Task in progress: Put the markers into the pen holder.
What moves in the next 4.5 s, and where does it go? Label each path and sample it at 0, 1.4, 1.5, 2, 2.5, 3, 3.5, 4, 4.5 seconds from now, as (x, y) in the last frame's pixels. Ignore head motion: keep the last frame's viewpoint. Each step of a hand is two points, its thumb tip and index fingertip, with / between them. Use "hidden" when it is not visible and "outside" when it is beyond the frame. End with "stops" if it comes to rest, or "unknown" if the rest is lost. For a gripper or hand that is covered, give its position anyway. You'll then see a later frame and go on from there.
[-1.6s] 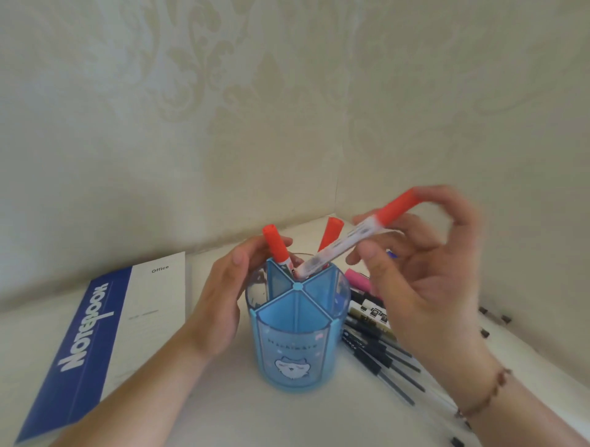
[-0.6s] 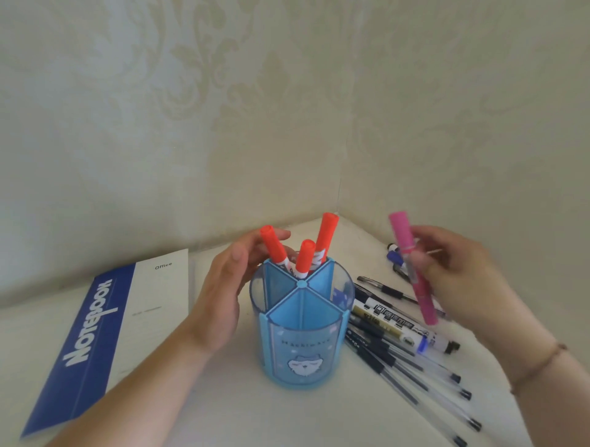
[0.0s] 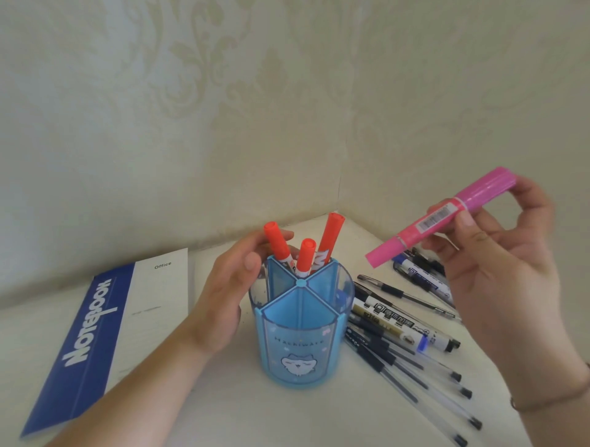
pink marker: (441, 217) (420, 229) (401, 235) (336, 222) (294, 254) stops
blue-capped marker with gold label: (387, 326) (387, 326) (387, 326) (387, 326) (387, 326) (383, 323) (372, 271) (323, 269) (323, 269)
left hand: (264, 246)/(288, 235) (266, 248)/(293, 239) (266, 249)/(293, 240) (277, 254)/(298, 236) (284, 254)/(294, 230) (284, 252)/(283, 228) (256, 237)/(282, 228) (251, 233)/(284, 223) (246, 232)/(282, 221)
right hand: (459, 213)/(498, 175) (440, 228)/(482, 192) (418, 239)/(471, 204) (355, 251)/(389, 167) (381, 250)/(366, 235) (360, 313)/(370, 307) (376, 273)/(378, 253) (380, 256)/(387, 210) (441, 277)/(427, 273)

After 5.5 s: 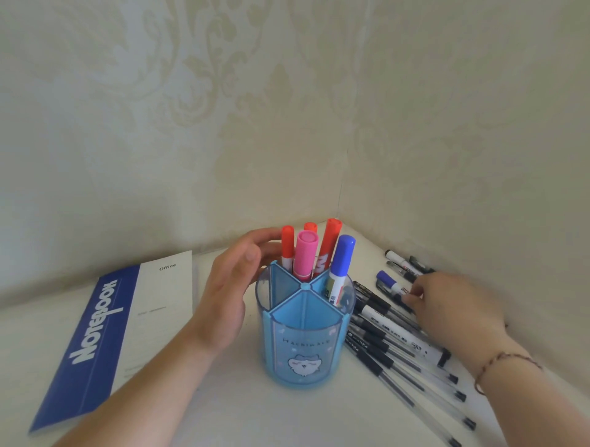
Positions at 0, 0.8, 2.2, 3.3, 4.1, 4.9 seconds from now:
slim blue-capped marker: (400, 292) (314, 265) stops
black-capped marker: (401, 334) (401, 334) (421, 234) (275, 296) stops
white marker with black tip: (406, 265) (406, 265) (406, 265) (416, 281) (289, 264) (289, 264)
left hand: (262, 239)/(288, 229) (280, 249)/(298, 233) (283, 255)/(297, 228) (266, 242)/(293, 235) (268, 240)/(295, 231) (247, 236)/(279, 221)
right hand: (406, 285)/(416, 299) (387, 253)/(379, 240) (442, 230)/(508, 202) (436, 294)/(442, 300) (335, 305)/(370, 202) (324, 208)/(304, 194)

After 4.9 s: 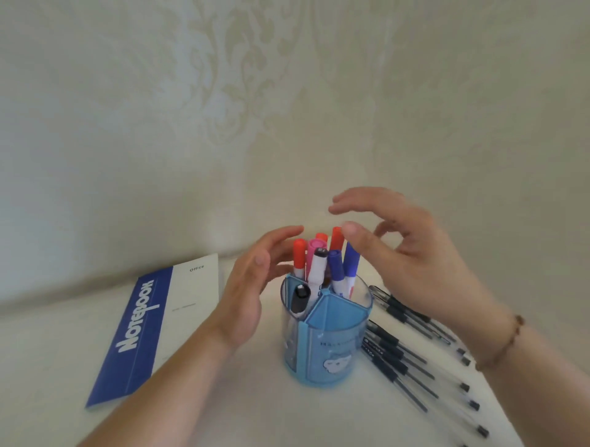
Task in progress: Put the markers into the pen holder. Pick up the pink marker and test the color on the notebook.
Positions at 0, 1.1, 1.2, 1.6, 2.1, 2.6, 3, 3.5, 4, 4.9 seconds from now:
blue pen holder: (325, 332) (274, 381) stops
pink marker: (314, 253) (234, 241) (226, 247) (291, 328) (265, 385) (271, 356) (227, 337) (192, 345) (216, 335) (184, 399)
blue and white notebook: (161, 323) (161, 323) (161, 323) (161, 323) (161, 323) (158, 329) (112, 333) (113, 335) (117, 332) (165, 308)
left hand: (277, 245)/(302, 232) (236, 221)/(276, 267) (246, 246)/(266, 273) (263, 337)/(271, 334) (254, 403)/(246, 403) (145, 384)/(118, 302) (15, 364)/outside (12, 368)/outside (26, 364)/outside (133, 393)/(161, 360)
right hand: (345, 223)/(328, 210) (256, 300)/(224, 303) (271, 313)/(237, 319) (235, 312)/(281, 333) (224, 386)/(278, 398) (242, 338)/(251, 312) (195, 332)/(207, 341) (179, 350)/(165, 371) (201, 340)/(205, 348) (212, 412)/(212, 354)

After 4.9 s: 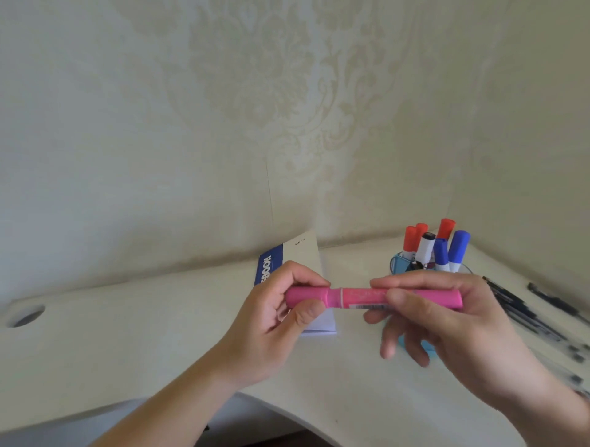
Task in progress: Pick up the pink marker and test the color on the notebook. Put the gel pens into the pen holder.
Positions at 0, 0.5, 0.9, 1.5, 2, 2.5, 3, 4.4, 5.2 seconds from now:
blue pen holder: (419, 318) (419, 318) (419, 318) (419, 318) (419, 318) (419, 318) (419, 318) (449, 302) (442, 305)
pink marker: (373, 298) (381, 324) (361, 312) outside outside hidden hidden hidden hidden
black gel pen: (562, 306) (562, 306) (562, 306) (562, 306) (562, 306) (562, 306) (557, 306) (548, 249) (497, 272)
left hand: (327, 301)/(329, 291) (305, 273)/(316, 309) (305, 260)/(305, 290) outside (56, 418)/(79, 413) (426, 277)/(423, 268) (446, 256)/(419, 208) (450, 285)/(419, 215) (431, 266)/(416, 221)
right hand: (399, 300)/(369, 288) (410, 336)/(362, 309) (370, 303)/(346, 306) outside outside/(125, 433) (570, 247)/(562, 245) outside/(569, 310) (561, 270)/(545, 253) (480, 298)/(488, 302)

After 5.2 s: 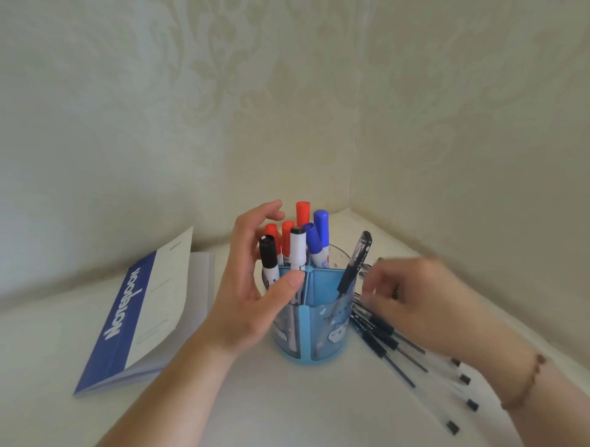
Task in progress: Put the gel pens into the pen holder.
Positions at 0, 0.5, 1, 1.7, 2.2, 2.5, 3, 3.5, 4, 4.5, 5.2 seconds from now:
black gel pen: (403, 376) (402, 312) (303, 289) (303, 289) (303, 289) (303, 289) (303, 289) (303, 289) (303, 289) (303, 289) hidden
black gel pen: (415, 362) (415, 362) (415, 362) (425, 335) (336, 280) (336, 276) (336, 276) hidden hidden hidden hidden
black gel pen: hidden hidden hidden hidden hidden (387, 284) (442, 201) (337, 276) (337, 276) hidden hidden
black gel pen: hidden hidden hidden hidden hidden hidden (418, 302) (418, 302) (408, 286) (389, 226) hidden
black gel pen: hidden hidden hidden hidden hidden hidden (429, 296) (429, 296) (429, 296) (420, 285) (415, 278)
left hand: (299, 266)/(285, 209) (292, 263)/(283, 209) (292, 264)/(283, 208) (288, 254)/(281, 208) (296, 259)/(285, 210) (300, 263)/(286, 211) (282, 250)/(262, 200) (286, 250)/(268, 200) (285, 248)/(266, 200) (284, 250)/(266, 198) (280, 251)/(264, 197)
right hand: (361, 292)/(368, 297) (384, 268)/(379, 221) (375, 247)/(374, 233) (394, 290)/(369, 241) (369, 249)/(362, 235) (390, 280)/(384, 278) (455, 180)/(500, 140) (377, 241)/(368, 220) (404, 289)/(409, 280) (373, 243)/(448, 172) (413, 278)/(427, 282)

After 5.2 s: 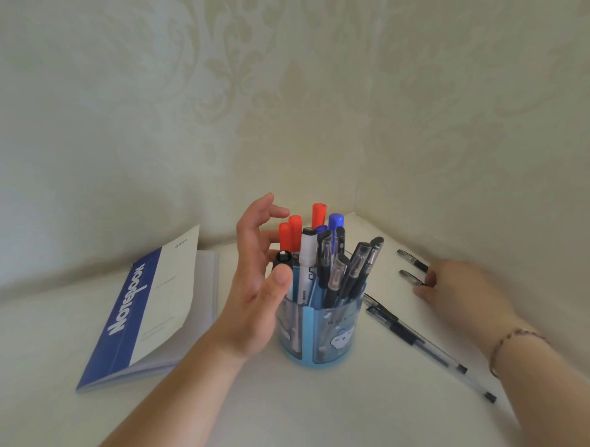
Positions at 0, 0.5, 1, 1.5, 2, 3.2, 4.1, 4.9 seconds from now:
black gel pen: (419, 284) (405, 244) hidden hidden hidden hidden hidden hidden
black gel pen: (431, 353) (431, 353) (431, 353) (406, 274) (361, 277) hidden hidden hidden
black gel pen: (415, 333) (415, 333) (415, 333) (415, 333) (415, 333) (354, 275) hidden hidden
black gel pen: (417, 264) (417, 264) (417, 264) (417, 264) hidden hidden (460, 221) (361, 268)
left hand: (295, 252)/(277, 197) (294, 249)/(278, 197) (293, 248)/(279, 199) (296, 247)/(277, 198) (299, 251)/(277, 200) (305, 253)/(283, 197) (307, 253)/(291, 208) (291, 246)/(287, 206)
right hand: (419, 285)/(432, 289) (431, 226)/(476, 183) (381, 286)/(389, 283) (409, 234)/(413, 230) (382, 257)/(367, 230) (368, 268)/(353, 226) (473, 208)/(534, 154) (320, 339)/(373, 199)

